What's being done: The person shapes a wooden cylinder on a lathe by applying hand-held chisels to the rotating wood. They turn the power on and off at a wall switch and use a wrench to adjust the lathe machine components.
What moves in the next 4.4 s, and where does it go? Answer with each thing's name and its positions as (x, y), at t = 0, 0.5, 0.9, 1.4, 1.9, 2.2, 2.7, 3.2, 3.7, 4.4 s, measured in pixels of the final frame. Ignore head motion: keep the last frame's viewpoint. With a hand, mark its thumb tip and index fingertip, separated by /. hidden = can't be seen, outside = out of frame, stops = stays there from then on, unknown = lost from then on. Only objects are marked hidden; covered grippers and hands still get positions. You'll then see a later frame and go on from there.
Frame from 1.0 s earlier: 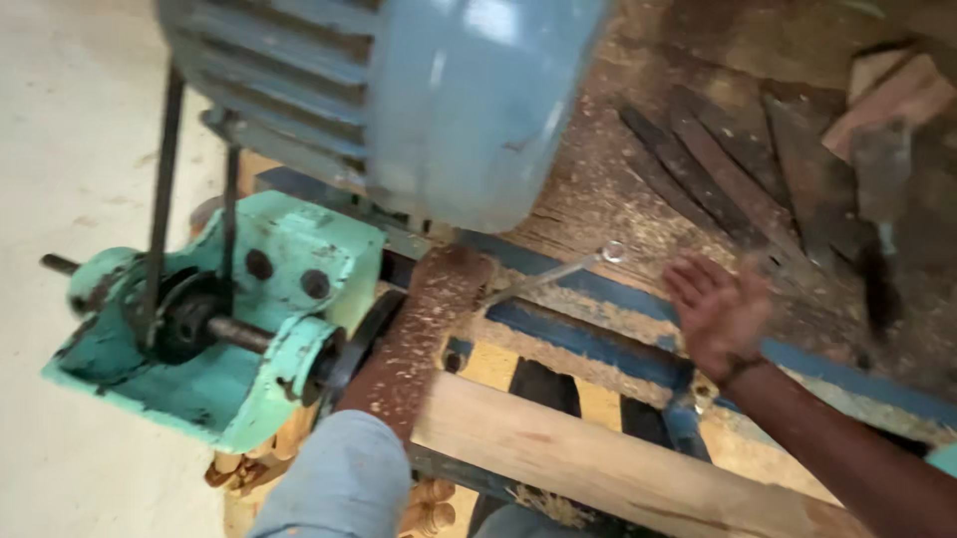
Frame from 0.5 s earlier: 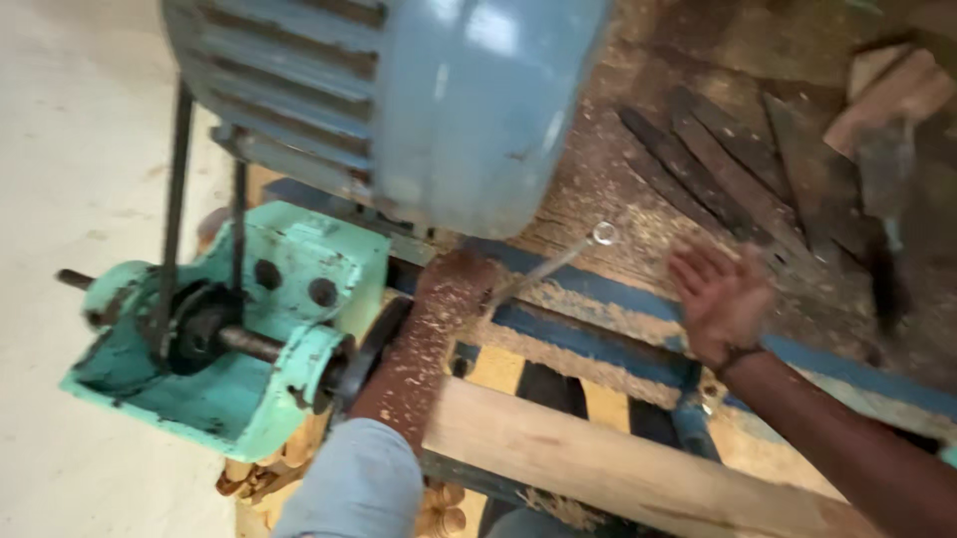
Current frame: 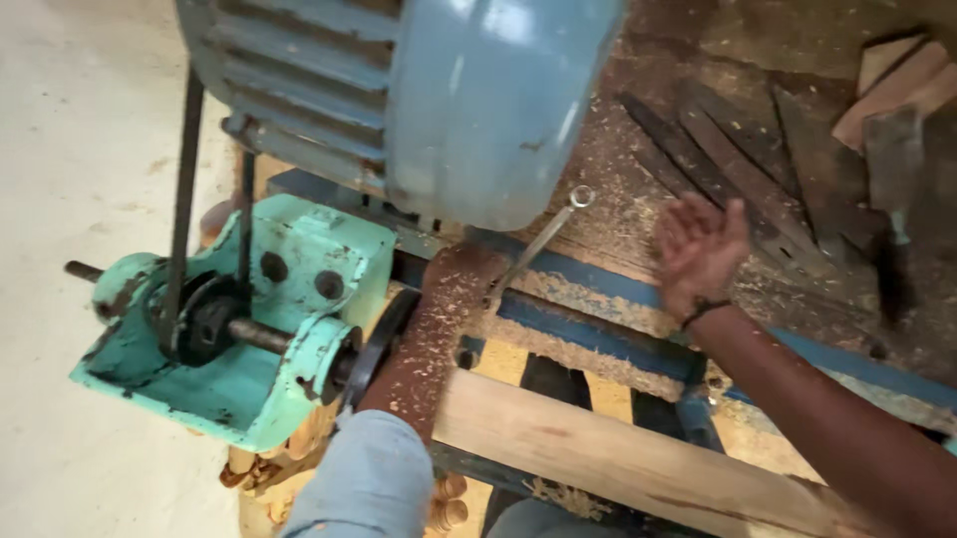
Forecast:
silver metal wrench: (538, 244) (523, 240) (523, 242) (538, 263) (564, 301) (563, 303) (569, 303) (573, 296) (531, 239) (514, 238)
left hand: (494, 272)/(489, 272) (482, 268)/(484, 261) (482, 292)/(495, 255) (483, 295)/(492, 280) (470, 290)/(474, 269) (473, 280)/(478, 266) (497, 266)/(487, 272) (488, 271)/(489, 266) (479, 290)/(478, 274) (515, 291)/(502, 262)
right hand: (733, 184)/(682, 185) (564, 210)/(555, 192) (530, 216)/(533, 188) (559, 233)/(564, 221) (606, 297)/(624, 303) (605, 302)/(615, 305) (700, 242)/(656, 257) (719, 224)/(661, 232) (654, 96)/(608, 95) (515, 185)/(510, 183)

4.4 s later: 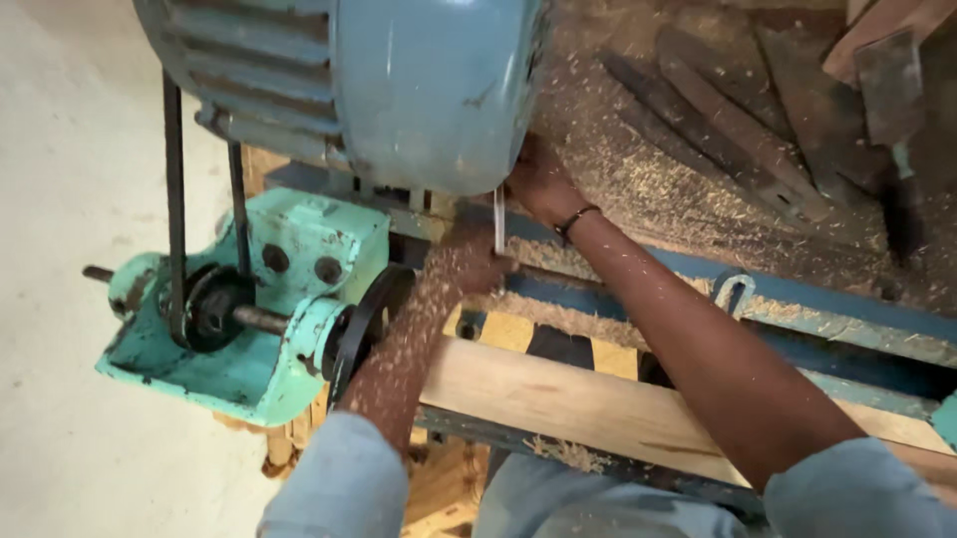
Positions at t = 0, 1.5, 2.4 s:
silver metal wrench: (499, 212) (557, 264) (556, 264)
left hand: (509, 266)/(494, 239) (469, 259)/(477, 249) (474, 280)/(478, 259)
right hand: (495, 160)/(491, 159) (607, 260)/(602, 250) (619, 243)/(608, 254)

